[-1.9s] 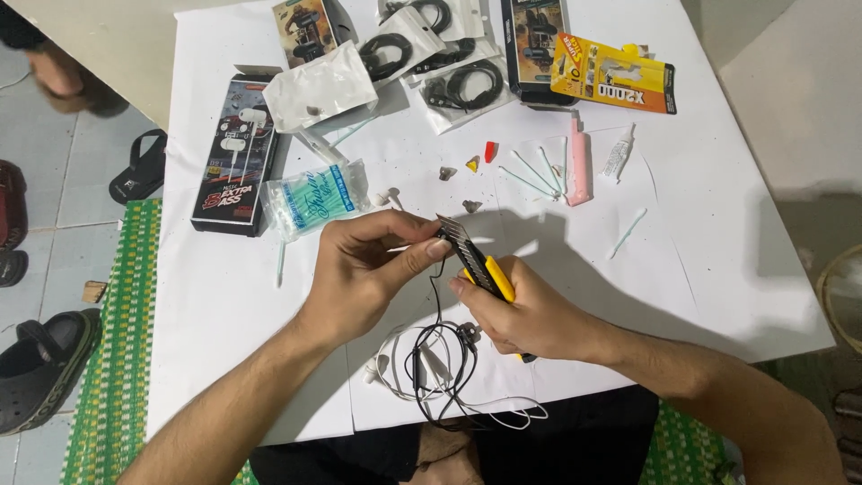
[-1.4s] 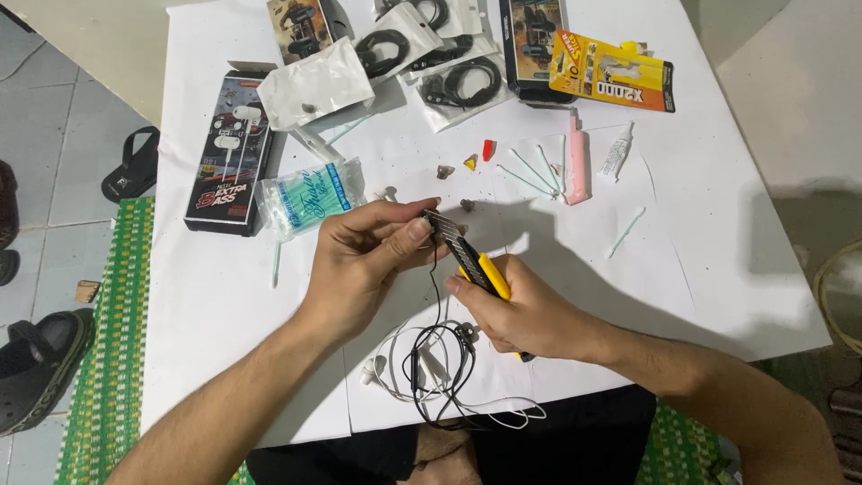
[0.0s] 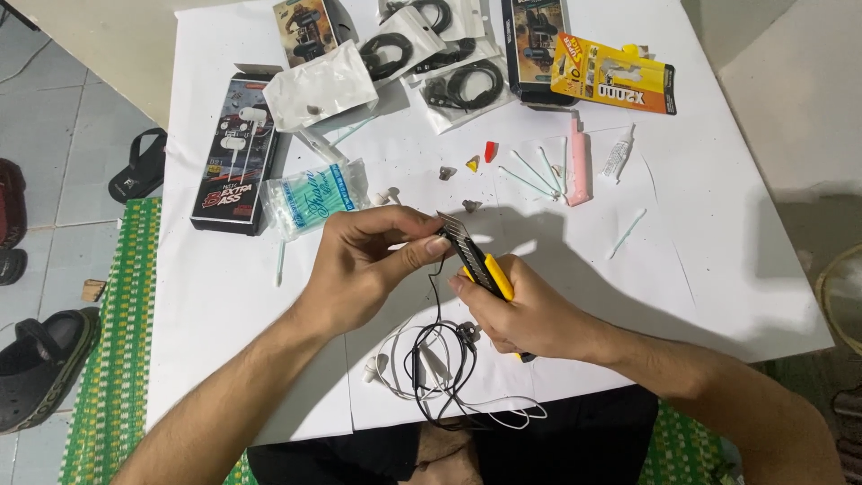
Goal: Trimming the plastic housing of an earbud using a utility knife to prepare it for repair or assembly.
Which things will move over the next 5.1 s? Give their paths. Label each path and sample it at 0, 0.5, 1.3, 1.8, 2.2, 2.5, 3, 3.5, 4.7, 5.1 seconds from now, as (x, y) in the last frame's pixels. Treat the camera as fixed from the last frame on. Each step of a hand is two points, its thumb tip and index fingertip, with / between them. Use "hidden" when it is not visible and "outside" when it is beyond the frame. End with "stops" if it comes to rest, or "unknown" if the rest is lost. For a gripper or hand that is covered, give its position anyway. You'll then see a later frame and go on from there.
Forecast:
yellow and black utility knife: (481, 272) (477, 271) (479, 270) (480, 270) (481, 268) (483, 270) (480, 271) (507, 241) (494, 263) (482, 275)
black wired earphones: (443, 234) (429, 218) (436, 219) (436, 216) (441, 218) (443, 228) (439, 233) (443, 226) (439, 232) (434, 233)
left hand: (447, 244)/(444, 237) (430, 223)/(432, 223) (442, 225)/(439, 226) (444, 220)/(441, 227) (449, 225)/(446, 228) (450, 235)/(446, 231) (441, 241)/(440, 232) (440, 230)/(445, 212) (434, 243)/(452, 252) (429, 234)/(449, 252)
right hand: (453, 280)/(480, 321) (449, 277)/(489, 328) (450, 279)/(479, 320) (448, 282)/(478, 318) (451, 279)/(481, 321) (448, 278)/(485, 324) (446, 280)/(489, 330) (462, 237)/(502, 295) (461, 254)/(464, 296) (443, 272)/(507, 332)

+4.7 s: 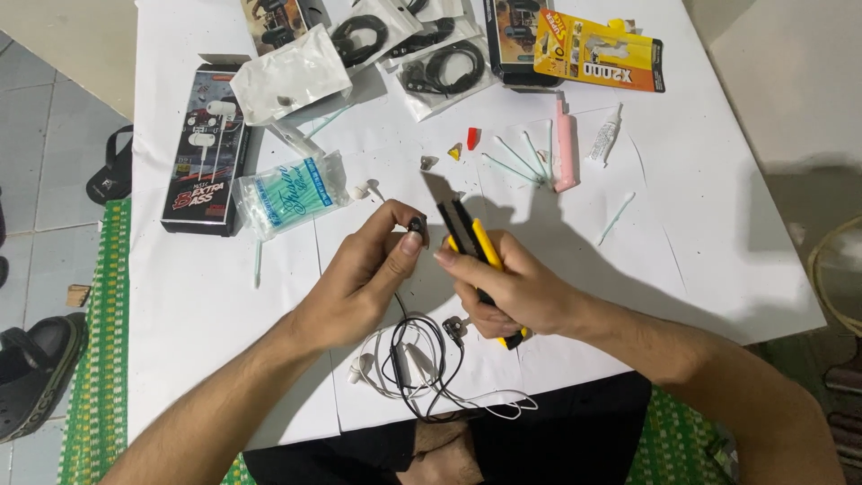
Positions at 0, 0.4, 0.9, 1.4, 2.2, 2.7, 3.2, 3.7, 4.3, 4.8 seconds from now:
yellow and black utility knife: (475, 256) (464, 269) (466, 265) (466, 271) (499, 225) (487, 236) (481, 246) (468, 266) (466, 268) (462, 271)
black wired earphones: (418, 225) (413, 227) (404, 215) (401, 212) (427, 218) (440, 242) (424, 233) (419, 229) (410, 225) (403, 220)
left hand: (413, 238)/(433, 245) (407, 228)/(430, 246) (394, 218)/(431, 237) (399, 223)/(422, 224) (422, 232)/(446, 252) (444, 258)/(440, 201) (425, 244)/(424, 225) (428, 246)/(421, 213) (420, 238)/(410, 210) (409, 226)/(401, 208)
right hand: (441, 247)/(446, 291) (423, 267)/(491, 327) (427, 263)/(492, 324) (423, 270)/(493, 329) (454, 204)/(479, 276) (455, 229)/(436, 237) (445, 251)/(457, 292) (432, 276)/(483, 314) (432, 278)/(490, 320) (430, 280)/(488, 325)

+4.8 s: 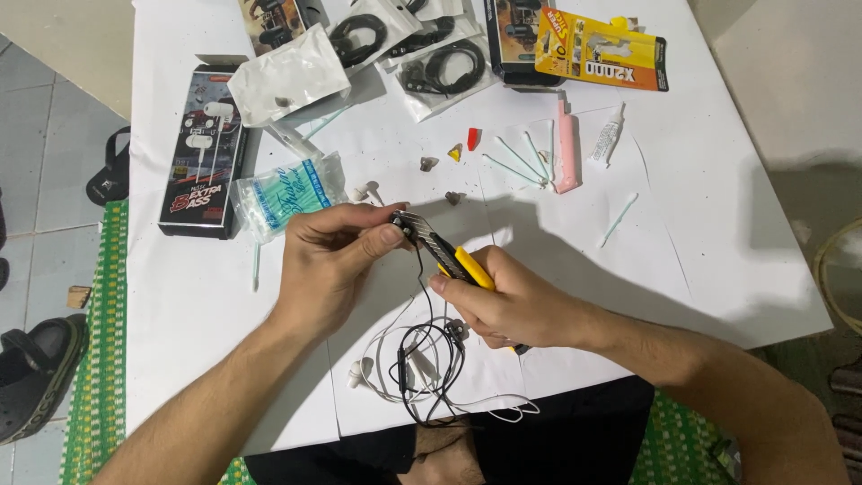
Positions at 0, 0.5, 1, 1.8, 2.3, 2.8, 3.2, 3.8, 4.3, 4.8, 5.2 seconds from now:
left hand: (408, 228)/(400, 209) (419, 237)/(409, 227) (422, 243)/(411, 231) (397, 219)/(397, 213) (416, 227)/(408, 220) (416, 234)/(406, 226) (421, 235)/(411, 226) (419, 248)/(411, 235) (409, 228)/(404, 217) (412, 228)/(405, 221) (420, 239)/(412, 228)

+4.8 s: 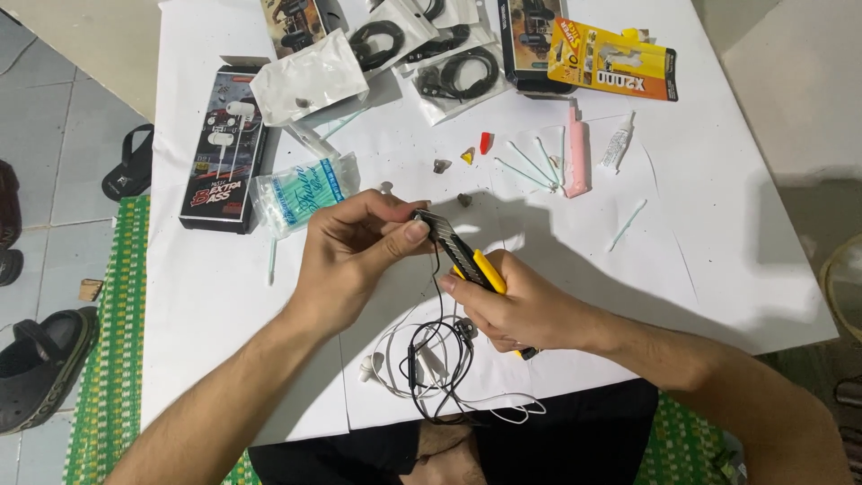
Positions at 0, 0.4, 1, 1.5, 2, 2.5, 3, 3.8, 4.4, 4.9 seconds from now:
black wired earphones: (419, 217) (425, 225) (409, 204) (419, 222) (423, 230) (425, 235) (413, 213) (426, 223) (422, 230) (421, 229)
left hand: (426, 227)/(419, 221) (434, 239)/(426, 227) (412, 209)/(408, 203) (430, 234)/(420, 224) (432, 245)/(424, 233) (430, 251)/(426, 235) (418, 222)/(413, 213) (438, 239)/(430, 228) (432, 248)/(424, 235) (423, 245)/(420, 230)

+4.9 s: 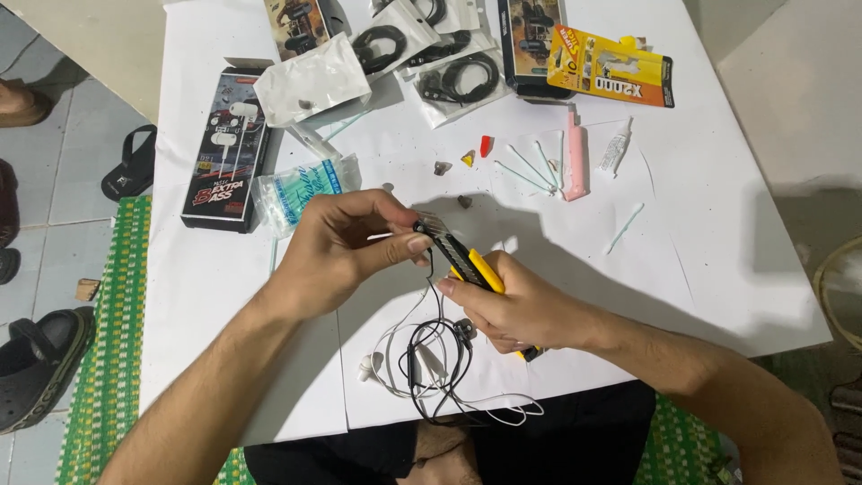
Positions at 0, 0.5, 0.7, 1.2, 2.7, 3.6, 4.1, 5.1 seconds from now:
yellow and black utility knife: (473, 276) (497, 236) (496, 235) (492, 243) (474, 272) (475, 277) stops
black wired earphones: (422, 229) (440, 223) (453, 237) (447, 245) (420, 223) (417, 228) (411, 226) (420, 232)
left hand: (424, 245)/(421, 230) (436, 231)/(447, 209) (450, 243)/(466, 215) (439, 244)/(447, 291) (407, 224)/(434, 246) (409, 227)/(428, 259) (402, 223)/(425, 252) (420, 231)/(430, 257)
right hand: (439, 281)/(489, 323) (461, 230)/(477, 271) (462, 225)/(473, 271) (463, 238)/(446, 242) (439, 270)/(508, 327) (436, 278)/(505, 328) (436, 280)/(499, 324) (443, 289)/(495, 325)

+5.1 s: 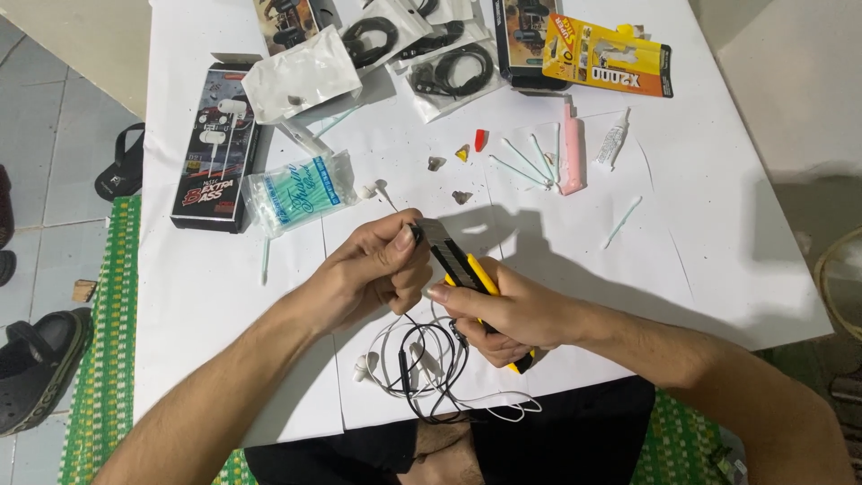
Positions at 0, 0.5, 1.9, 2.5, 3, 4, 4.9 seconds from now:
left hand: (413, 231)/(424, 257) (402, 229)/(408, 262) (408, 229)/(428, 270) (416, 227)/(431, 272) (416, 226)/(433, 269) (402, 217)/(430, 264) (407, 222)/(423, 195)
right hand: (438, 288)/(490, 324) (435, 284)/(495, 321) (431, 269)/(490, 322) (432, 260)/(495, 321) (431, 266)/(491, 327) (432, 273)/(490, 326) (432, 279)/(495, 332)

